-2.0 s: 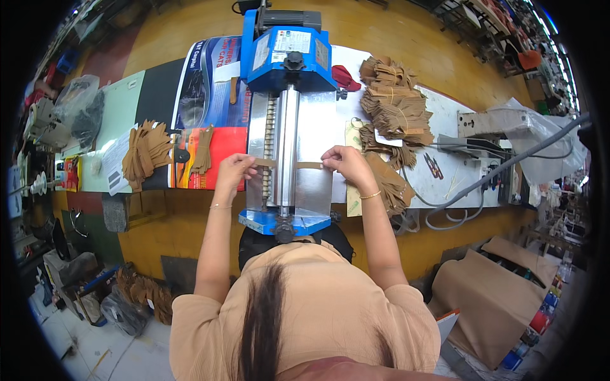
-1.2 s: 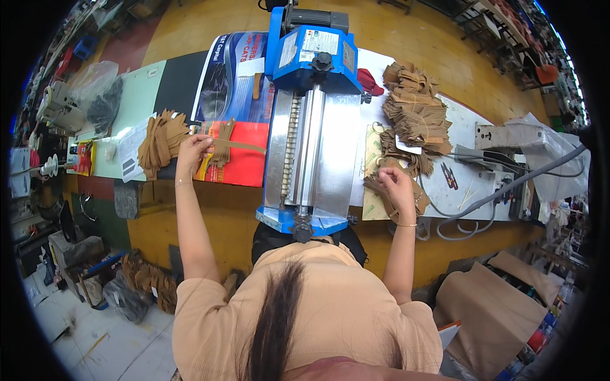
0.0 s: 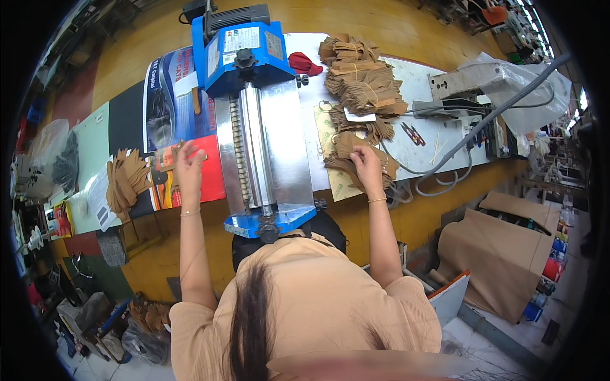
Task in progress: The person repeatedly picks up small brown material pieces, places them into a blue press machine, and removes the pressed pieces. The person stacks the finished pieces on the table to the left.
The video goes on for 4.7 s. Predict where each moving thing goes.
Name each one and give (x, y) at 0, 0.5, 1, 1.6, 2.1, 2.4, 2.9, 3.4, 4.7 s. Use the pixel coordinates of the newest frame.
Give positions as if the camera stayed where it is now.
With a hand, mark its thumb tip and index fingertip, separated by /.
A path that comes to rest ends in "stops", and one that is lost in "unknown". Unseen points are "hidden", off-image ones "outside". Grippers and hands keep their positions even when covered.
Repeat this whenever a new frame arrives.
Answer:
brown material strip: (356, 152) (287, 155) (274, 155) (216, 166) (193, 168) (182, 164) (182, 165) (182, 165) hidden
brown material strip: hidden hidden hidden (350, 167) (301, 165) (289, 164) (278, 164) (268, 165) (180, 165)
left hand: (201, 151)/(193, 142) (242, 156)/(246, 157) (237, 158)/(237, 155) (197, 167)/(196, 162) (168, 168)/(168, 165) (160, 166)/(160, 164) (179, 160)/(177, 156) (236, 165)/(237, 165) (159, 169)/(160, 166)
right hand: (351, 155)/(354, 149) (280, 153)/(281, 151) (325, 150)/(327, 147) (342, 168)/(345, 165) (302, 160)/(302, 158) (294, 160)/(295, 158) (280, 161)/(283, 159) (293, 160)/(294, 154) (361, 159)/(366, 157)

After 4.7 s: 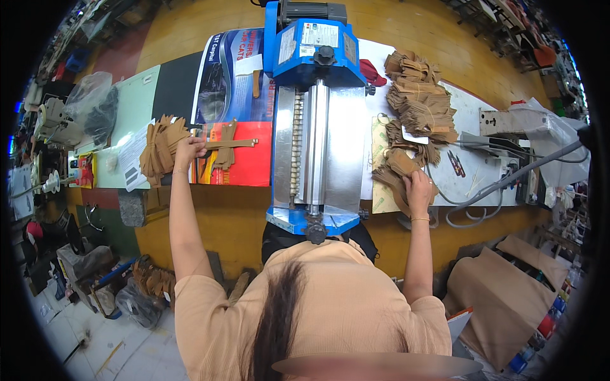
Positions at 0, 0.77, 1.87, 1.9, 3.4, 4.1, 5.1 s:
brown material strip: hidden (398, 165) (317, 157) (315, 157) (231, 144) stops
brown material strip: hidden hidden hidden hidden (370, 169) (328, 160) (266, 154)
left hand: (203, 142)/(203, 139) (239, 143)/(237, 136) (282, 145)/(286, 147) (282, 146)/(284, 147) (221, 136)/(214, 126) (296, 144)/(297, 153) (237, 150)/(238, 146)
right hand: (406, 178)/(411, 177) (398, 162)/(397, 156) (380, 161)/(381, 157) (386, 161)/(388, 158) (363, 168)/(363, 163) (345, 161)/(346, 156) (400, 177)/(405, 169)

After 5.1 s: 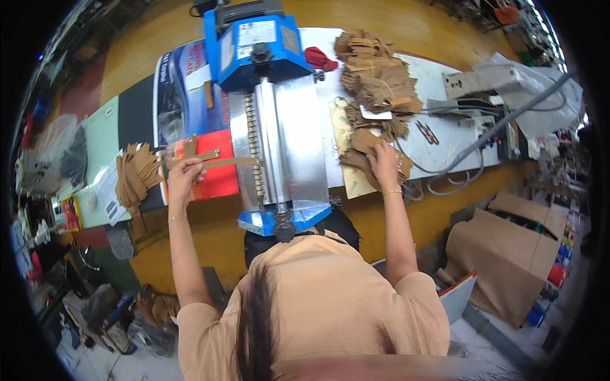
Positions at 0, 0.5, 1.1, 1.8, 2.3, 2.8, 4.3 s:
brown material strip: (229, 162) (195, 159) (192, 160) (192, 160) (192, 160) hidden hidden
brown material strip: hidden hidden (332, 148) (292, 153) (259, 158) (225, 160) (192, 162)
left hand: (201, 164)/(202, 160) (173, 163)/(174, 160) (221, 157)/(217, 148) (251, 149)/(257, 152) (226, 158)/(227, 153) (193, 161)/(194, 158) (250, 148)/(257, 157)
right hand: (370, 157)/(373, 148) (376, 155)/(379, 147) (324, 147)/(323, 142) (332, 145)/(333, 142) (369, 155)/(372, 149) (374, 153)/(378, 151) (319, 153)/(320, 149)

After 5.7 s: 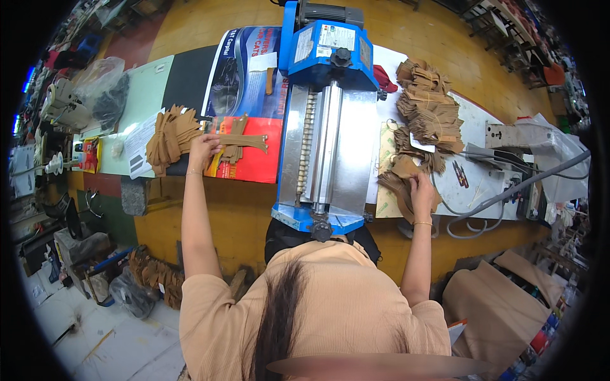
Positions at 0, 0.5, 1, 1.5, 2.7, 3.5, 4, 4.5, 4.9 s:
brown material strip: hidden (374, 178) (344, 166) (327, 164) (239, 140) (238, 140) (238, 140) (238, 140) hidden
brown material strip: hidden hidden hidden hidden hidden (353, 166) (332, 162) (279, 155) (267, 147)
left hand: (217, 139)/(219, 137) (218, 136)/(211, 131) (304, 154)/(305, 158) (292, 157)/(296, 153) (214, 138)/(216, 136) (295, 149)/(297, 149) (300, 152)/(301, 152) (264, 150)/(266, 147) (236, 143)/(238, 140)
right hand: (412, 179)/(415, 178) (372, 176)/(371, 174) (341, 166)/(343, 163) (391, 172)/(392, 169) (408, 180)/(413, 179) (345, 162)/(347, 161) (383, 169)/(384, 166) (407, 184)/(413, 180) (406, 184)/(412, 179)

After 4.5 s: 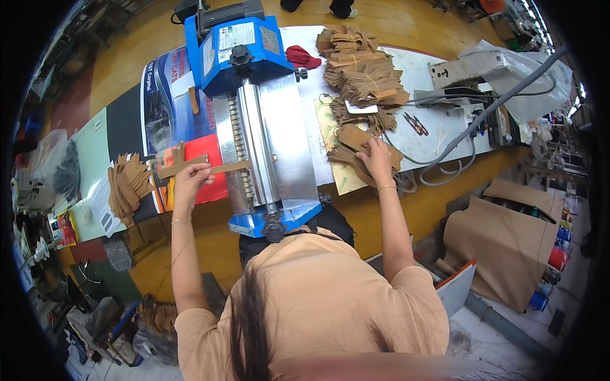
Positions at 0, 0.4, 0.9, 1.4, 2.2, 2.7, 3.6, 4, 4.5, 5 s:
brown material strip: (224, 169) (211, 164) (187, 162) (179, 164) (179, 164) hidden hidden hidden hidden hidden
brown material strip: hidden hidden hidden (299, 156) (262, 159) (219, 166) (186, 165) stops
brown material strip: hidden hidden hidden hidden hidden hidden (324, 152) (290, 152) (273, 155) (242, 162)
left hand: (207, 169)/(208, 165) (181, 172)/(183, 168) (163, 170)/(163, 167) (203, 157)/(202, 153) (228, 165)/(230, 161) (190, 170)/(191, 166) (169, 166)/(161, 159) (235, 158)/(237, 158) (238, 151)/(243, 158) (207, 163)/(213, 164)
right hand: (361, 152)/(366, 146) (360, 152)/(364, 145) (362, 145)/(364, 141) (295, 155)/(298, 153) (366, 142)/(369, 139) (360, 149)/(365, 144) (325, 153)/(321, 151) (282, 152)/(287, 153) (330, 145)/(331, 145) (363, 148)/(366, 143)

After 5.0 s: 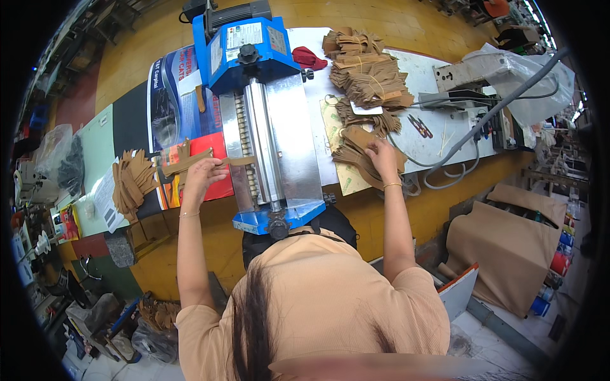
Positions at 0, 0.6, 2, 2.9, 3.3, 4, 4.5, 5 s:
brown material strip: (248, 160) (205, 162) (191, 163) (188, 163) (188, 163) hidden hidden hidden
brown material strip: hidden hidden (368, 142) (284, 151) (266, 154) (217, 158) (190, 161) (186, 161)
brown material strip: hidden hidden hidden hidden hidden hidden (369, 143) (305, 151)
left hand: (212, 160)/(218, 162) (180, 162)/(182, 161) (165, 162)/(164, 161) (249, 151)/(252, 156) (232, 164)/(235, 158) (186, 163)/(187, 158) (167, 165)/(165, 160) (239, 156)/(242, 155)
right hand: (368, 150)/(370, 145) (366, 150)/(371, 148) (364, 137)/(363, 133) (312, 144)/(314, 142) (376, 142)/(377, 139) (366, 149)/(370, 146) (369, 139)/(369, 135) (299, 149)/(301, 146)

